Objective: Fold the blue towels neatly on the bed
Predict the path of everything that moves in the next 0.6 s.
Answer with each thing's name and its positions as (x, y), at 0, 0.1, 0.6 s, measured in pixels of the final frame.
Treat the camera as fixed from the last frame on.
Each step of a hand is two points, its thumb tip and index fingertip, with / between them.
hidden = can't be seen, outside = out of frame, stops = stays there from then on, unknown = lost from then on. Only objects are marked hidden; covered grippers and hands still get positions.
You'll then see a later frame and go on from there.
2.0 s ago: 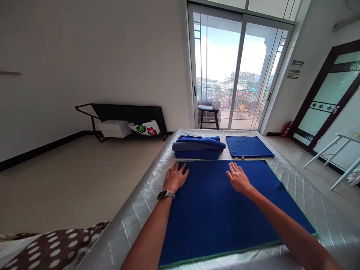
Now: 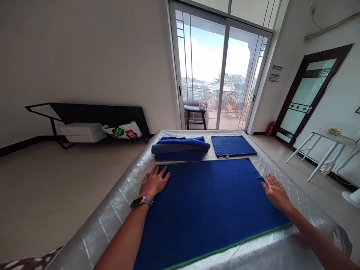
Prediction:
right hand: (262, 182)/(264, 174) (249, 179)/(250, 170) (237, 163)/(238, 158)

